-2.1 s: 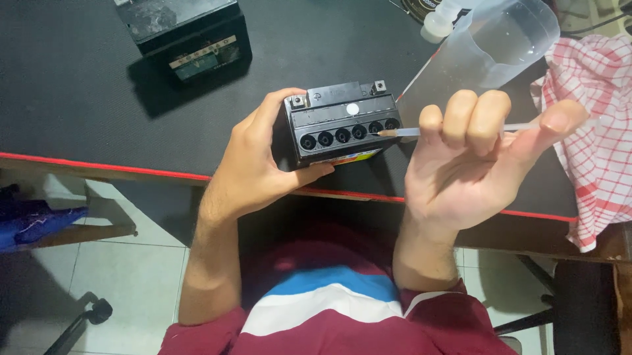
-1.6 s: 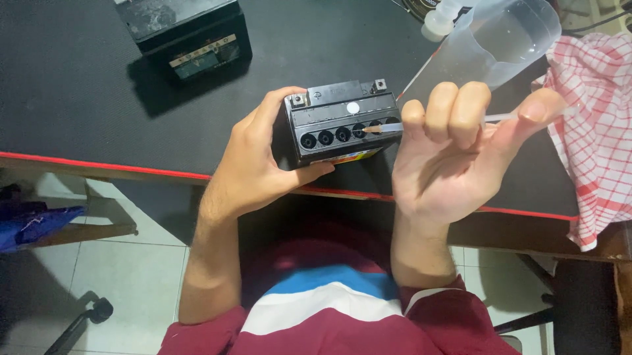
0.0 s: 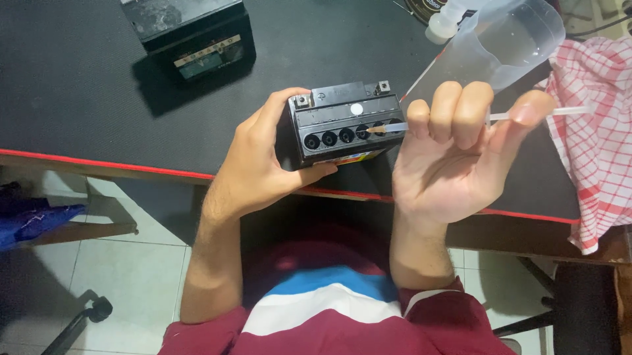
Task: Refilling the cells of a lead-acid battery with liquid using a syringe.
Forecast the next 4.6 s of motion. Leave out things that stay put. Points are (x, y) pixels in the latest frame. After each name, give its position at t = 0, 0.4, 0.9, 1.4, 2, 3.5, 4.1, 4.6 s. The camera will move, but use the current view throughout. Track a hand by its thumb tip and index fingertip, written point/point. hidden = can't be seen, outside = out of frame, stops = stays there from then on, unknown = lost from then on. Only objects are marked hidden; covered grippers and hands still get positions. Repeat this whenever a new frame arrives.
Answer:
thin clear plastic syringe: (474, 119) (475, 121) (476, 122) (477, 119) (481, 121) (492, 128) (487, 121) (485, 119)
right hand: (516, 120)/(503, 133) (522, 121)/(506, 133) (527, 123)/(514, 129) (535, 119)/(541, 98) (520, 122)/(504, 134) (531, 132)/(519, 137) (522, 121)/(512, 126) (520, 122)/(510, 127)

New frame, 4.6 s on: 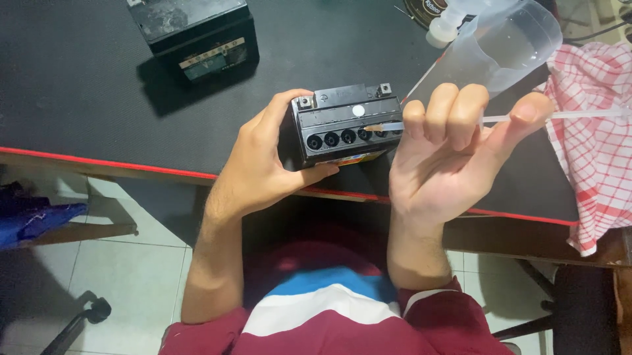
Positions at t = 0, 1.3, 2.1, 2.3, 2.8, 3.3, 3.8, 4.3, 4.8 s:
thin clear plastic syringe: (484, 120) (473, 123) (470, 122) (470, 123) (475, 124) (463, 124) (455, 118) stops
right hand: (518, 123)/(508, 127) (481, 124)/(477, 140) (486, 123)/(477, 138) (494, 124)/(482, 137) (500, 123)/(487, 135) (490, 124)/(475, 134) (474, 118)/(465, 129) (479, 118)/(468, 125) (482, 121)/(469, 127)

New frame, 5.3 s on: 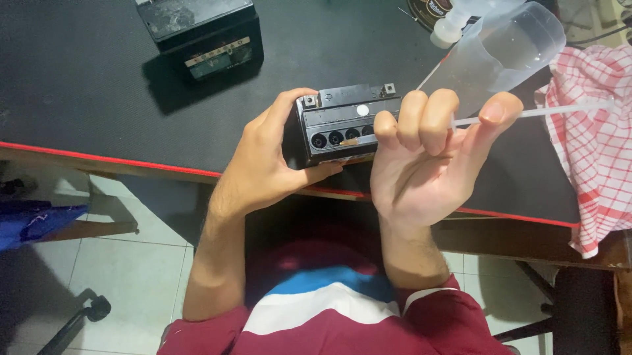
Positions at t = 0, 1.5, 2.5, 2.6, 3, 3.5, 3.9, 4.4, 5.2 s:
thin clear plastic syringe: (462, 122) (498, 125) (497, 135) (492, 134) (453, 131) (463, 120) (618, 79) outside (608, 53)
left hand: (342, 167)/(319, 98) (342, 168)/(319, 98) (342, 167)/(319, 99) (342, 168)/(318, 99) (342, 168)/(318, 100) (343, 168)/(320, 93) (326, 130)/(298, 35) outside outside
right hand: (487, 121)/(475, 131) (617, 161)/(506, 149) (614, 154)/(488, 160) (617, 135)/(486, 155) (524, 116)/(494, 114) (582, 103)/(532, 118) outside outside (582, 56)/(625, 48)

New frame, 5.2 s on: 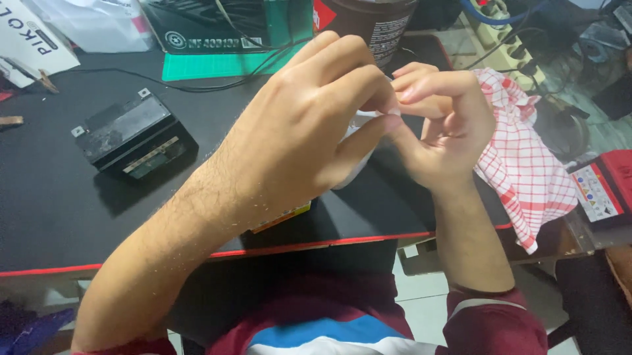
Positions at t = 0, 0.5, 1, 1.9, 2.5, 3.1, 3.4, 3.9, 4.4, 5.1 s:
thin clear plastic syringe: (385, 112) (383, 112) (381, 119) (385, 104) (390, 105) (389, 109) (389, 103) (390, 104) (389, 108) (400, 99)
left hand: (397, 113)/(377, 111) (392, 115)/(374, 115) (394, 113)/(378, 116) (399, 93)/(379, 97) (404, 103)/(395, 97) (390, 86)/(385, 104) (391, 90)/(383, 99) (391, 85)/(387, 97) (389, 88)/(387, 100) (407, 83)/(397, 87)
right hand: (385, 112)/(411, 101) (390, 125)/(382, 105) (380, 130)/(381, 115) (377, 114)/(375, 103) (383, 109)/(373, 108) (377, 113)/(371, 112) (374, 111)/(370, 109) (373, 115)/(371, 111) (369, 118)/(369, 117) (383, 106)/(378, 113)

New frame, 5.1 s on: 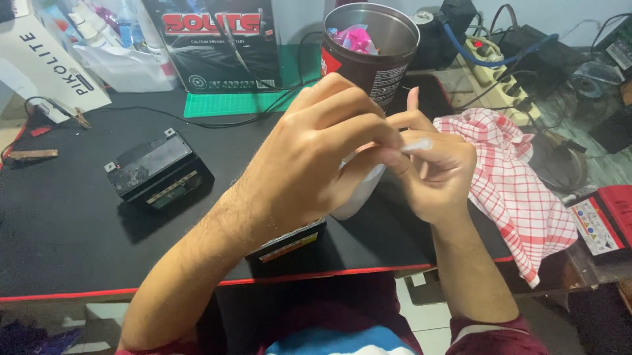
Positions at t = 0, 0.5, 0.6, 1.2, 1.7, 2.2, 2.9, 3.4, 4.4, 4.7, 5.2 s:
thin clear plastic syringe: (397, 150) (400, 150) (398, 148) (406, 156) (403, 153) (396, 164) (437, 126) (457, 121) (291, 210) (317, 199) (284, 212)
left hand: (401, 142)/(393, 144) (400, 141)/(392, 149) (400, 144)/(391, 147) (407, 138)/(402, 152) (401, 136)/(400, 150) (401, 152)/(394, 162) (257, 243)/(217, 175) (282, 264)/(254, 202) (279, 263)/(249, 205) stops
right hand: (383, 153)/(379, 157) (382, 152)/(381, 157) (382, 149)/(383, 159) (386, 162)/(386, 157) (378, 163)/(386, 157) (374, 158)/(378, 156) (404, 127)/(414, 124) (473, 111)/(493, 92) (252, 223)/(334, 204) (282, 220)/(324, 210) (264, 202)/(318, 209)

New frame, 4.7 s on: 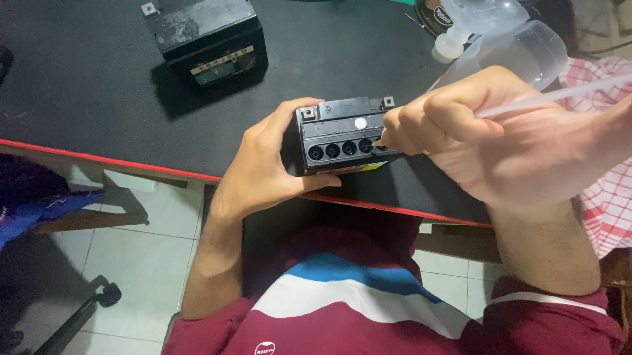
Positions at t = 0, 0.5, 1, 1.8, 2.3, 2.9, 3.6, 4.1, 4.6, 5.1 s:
thin clear plastic syringe: (499, 111) (482, 114) (483, 120) (438, 125) (459, 120) (487, 114) (474, 126) (491, 133) (491, 127) (468, 135)
right hand: (426, 129)/(493, 130) (587, 69)/(492, 126) unknown

